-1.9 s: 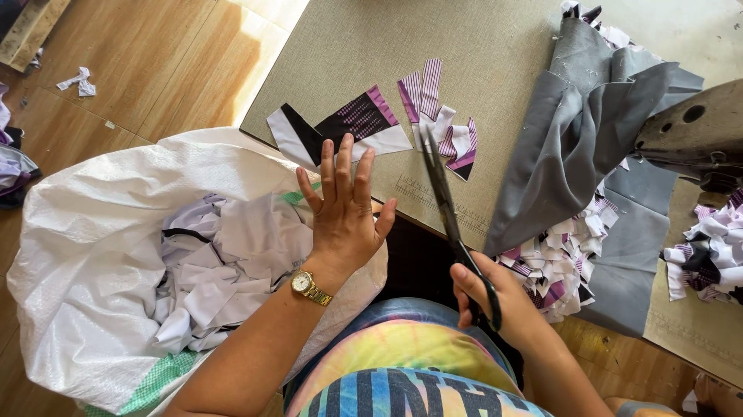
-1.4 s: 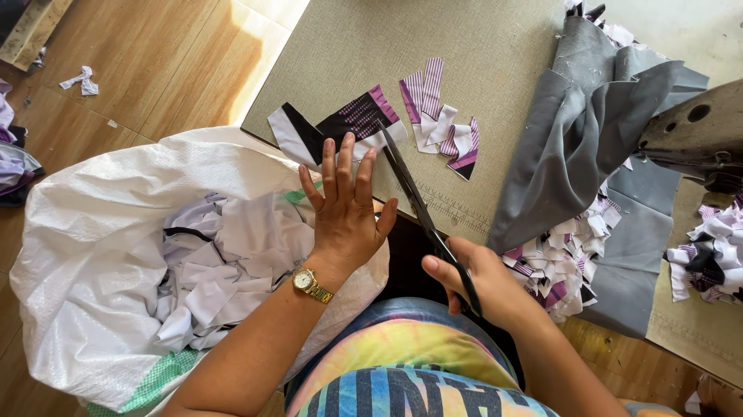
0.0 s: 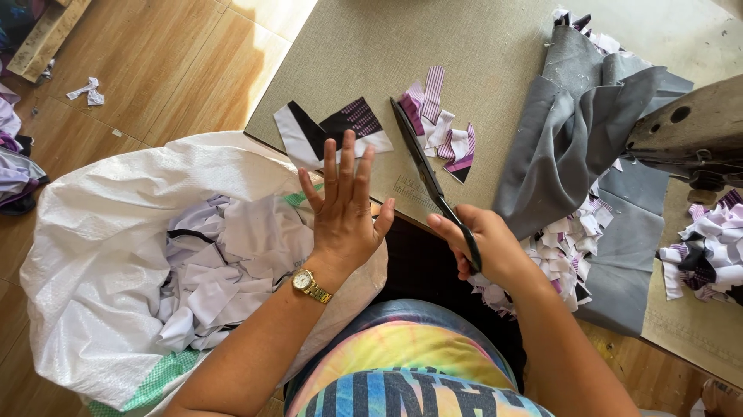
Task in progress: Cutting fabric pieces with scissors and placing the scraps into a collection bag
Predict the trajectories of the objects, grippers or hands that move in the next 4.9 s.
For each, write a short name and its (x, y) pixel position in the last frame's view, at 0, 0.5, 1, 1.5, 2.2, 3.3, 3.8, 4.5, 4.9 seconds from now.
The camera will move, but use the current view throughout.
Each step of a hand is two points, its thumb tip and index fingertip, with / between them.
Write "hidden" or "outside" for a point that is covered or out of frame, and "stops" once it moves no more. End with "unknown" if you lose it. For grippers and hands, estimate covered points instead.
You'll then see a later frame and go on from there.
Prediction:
black-handled scissors: (437, 195) (425, 237) (414, 208) (408, 197) (438, 235) (404, 205) (438, 205) (406, 214) (413, 215)
left hand: (392, 200)/(368, 148) (394, 199)/(357, 153) (395, 200)/(358, 153) (393, 200)/(358, 154) (398, 199)/(348, 150) (396, 200)/(352, 152) (395, 200)/(343, 153) (396, 200)/(350, 154) (395, 199)/(351, 153)
right hand: (428, 222)/(450, 249) (429, 278)/(448, 294) (407, 244)/(435, 265) (397, 227)/(427, 250) (441, 277)/(465, 296) (395, 241)/(426, 262) (430, 236)/(451, 263) (405, 254)/(430, 271) (409, 249)/(439, 270)

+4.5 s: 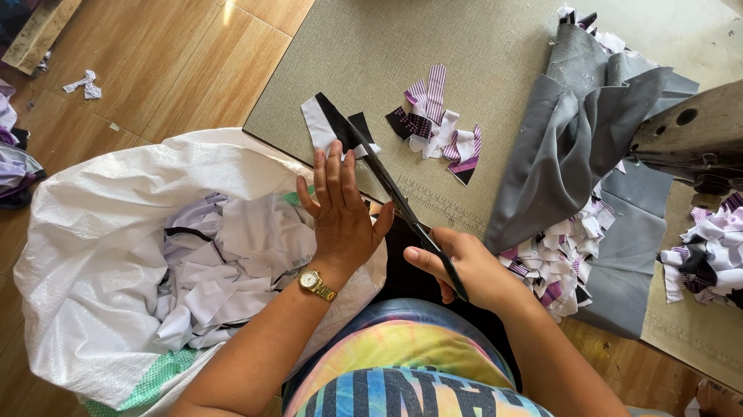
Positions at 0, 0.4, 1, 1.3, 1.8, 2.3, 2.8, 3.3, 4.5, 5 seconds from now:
black-handled scissors: (406, 214) (414, 216) (437, 196) (445, 235) (422, 244) (417, 229) (413, 223) (408, 208) (409, 197) (517, 245)
small black, white and purple fabric piece: (332, 127) (333, 127) (336, 126) (337, 128) (352, 129) (356, 130) (354, 130) (353, 126) (346, 132) hidden
left hand: (396, 200)/(351, 153) (395, 199)/(351, 152) (394, 201)/(354, 152) (375, 200)/(344, 159) (369, 199)/(357, 165) (364, 198)/(356, 166) (364, 200)/(355, 166) (364, 199)/(365, 165) (360, 203)/(352, 171) (467, 169)/(445, 106)
right hand: (405, 255)/(430, 272) (410, 250)/(439, 271) (431, 225)/(448, 250) (447, 271)/(462, 289) (425, 286)/(448, 301) (418, 271)/(440, 288) (413, 262)/(438, 285) (404, 247)/(433, 266) (405, 232)/(436, 250) (515, 286)/(537, 310)

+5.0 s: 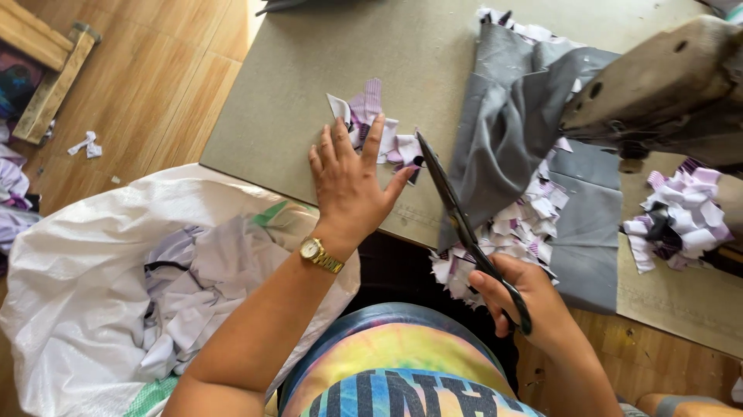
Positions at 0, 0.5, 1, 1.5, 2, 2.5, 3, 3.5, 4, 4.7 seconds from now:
black-handled scissors: (467, 235) (570, 272) (589, 282) (582, 285) (584, 263) (598, 233) (606, 231) (612, 237) (609, 242) (617, 245)
bunch of small purple and white scraps: (375, 133) (418, 155) (477, 166) (716, 227) hidden hidden hidden hidden hidden hidden
white cloth with black trim: (186, 281) (186, 281) (186, 281) (186, 281) (186, 281) (186, 281) (197, 278) (144, 325) (37, 378) hidden
left hand: (410, 170)/(378, 116) (406, 164)/(423, 152) (466, 182)/(481, 169) (705, 245)/(715, 219) (405, 219)/(423, 210) (238, 295)/(232, 265) (173, 269)/(186, 247) (87, 308)/(96, 296) (42, 379)/(70, 379) (271, 333)/(279, 306)
right hand: (469, 275)/(494, 296) (566, 312)/(585, 337) (573, 315)/(589, 341) (564, 314)/(576, 334) (573, 298)/(589, 311) (573, 276)/(602, 293) (582, 277)/(604, 273) (591, 275)/(618, 269) stops

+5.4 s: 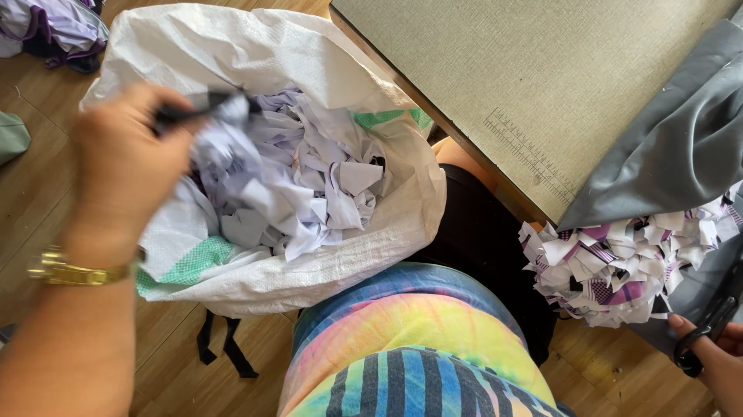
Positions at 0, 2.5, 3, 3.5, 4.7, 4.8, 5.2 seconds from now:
black-handled scissors: (720, 307) (703, 313) (726, 293) (609, 333) (359, 213) (367, 237) (505, 263)
large purple-striped, black and white fabric piece: hidden (256, 161) (273, 87) (291, 10) outside outside (501, 47)
left hand: (201, 121)/(188, 105) (239, 165)/(233, 170) unknown
right hand: (674, 316)/(685, 328) (667, 304)/(680, 315) (690, 313)/(700, 331) (598, 366)/(615, 338) (395, 279)/(424, 250) (408, 296)/(436, 266) (507, 337)/(537, 318)

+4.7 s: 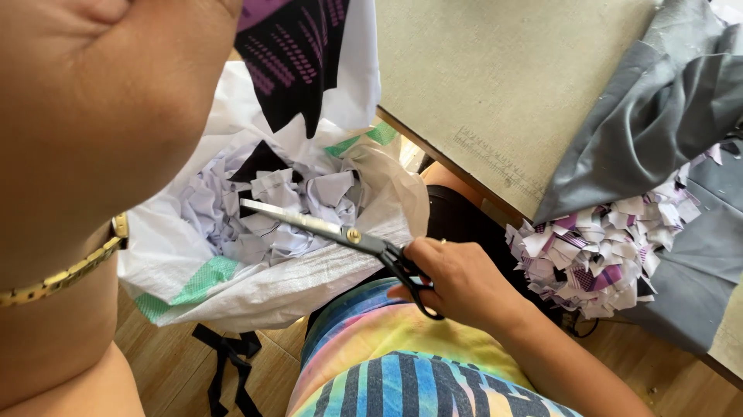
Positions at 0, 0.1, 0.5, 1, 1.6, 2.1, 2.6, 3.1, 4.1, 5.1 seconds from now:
black-handled scissors: (352, 237) (361, 259) (490, 272) (533, 264) (506, 246) (502, 232) (495, 195) (492, 175) (485, 115) (487, 60)
large purple-striped, black and white fabric piece: (308, 58) (357, 44) (453, 88) (433, 76) (435, 61) (438, 59) (437, 59) (437, 62) (438, 70) (447, 73)
left hand: (259, 31)/outside (326, 11)/outside (414, 71)/outside (452, 67)/(449, 13) (464, 155)/(434, 67) (465, 158)/(432, 65) (458, 185)/(462, 162) (476, 211)/(493, 165) (476, 225)/(490, 191) (479, 224)/(507, 187)
right hand: (389, 295)/(413, 265) (403, 310)/(427, 280) (501, 341)/(528, 321) (527, 319)/(539, 323) (515, 297)/(517, 306) (495, 274)/(522, 288) (487, 235)/(504, 255) (486, 203)/(499, 233) (473, 135)/(488, 171) (484, 69)/(494, 111)

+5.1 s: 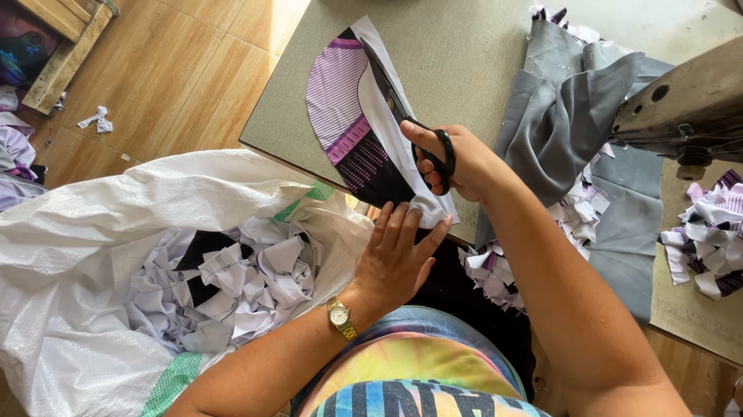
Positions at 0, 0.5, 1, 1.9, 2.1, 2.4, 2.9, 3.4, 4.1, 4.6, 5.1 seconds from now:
black-handled scissors: (401, 114) (397, 92) (450, 91) (466, 113) (472, 127) (485, 149) (455, 194) (487, 231) (462, 216) (460, 218) (450, 194)
large purple-striped, black and white fabric piece: (369, 125) (369, 130) (413, 127) (419, 130) (413, 104) (411, 122) (373, 106) (346, 106) (356, 119) stops
left hand: (433, 255)/(448, 219) (437, 252)/(443, 223) (457, 237)/(451, 236) (407, 195)/(410, 169) (430, 187)/(430, 147) (394, 208)/(398, 139) (366, 115)/(372, 89) (386, 127)/(389, 114) (412, 148)/(387, 99) (414, 149)/(383, 95) (412, 153)/(381, 94)
right hand: (400, 122)/(418, 156) (389, 110)/(415, 133) (440, 109)/(456, 134) (454, 132)/(470, 151) (466, 148)/(481, 168) (484, 174)/(487, 196) (462, 218)/(467, 239) (498, 264)/(486, 286) (458, 253)/(480, 274) (455, 252)/(481, 273) (441, 224)/(470, 246)

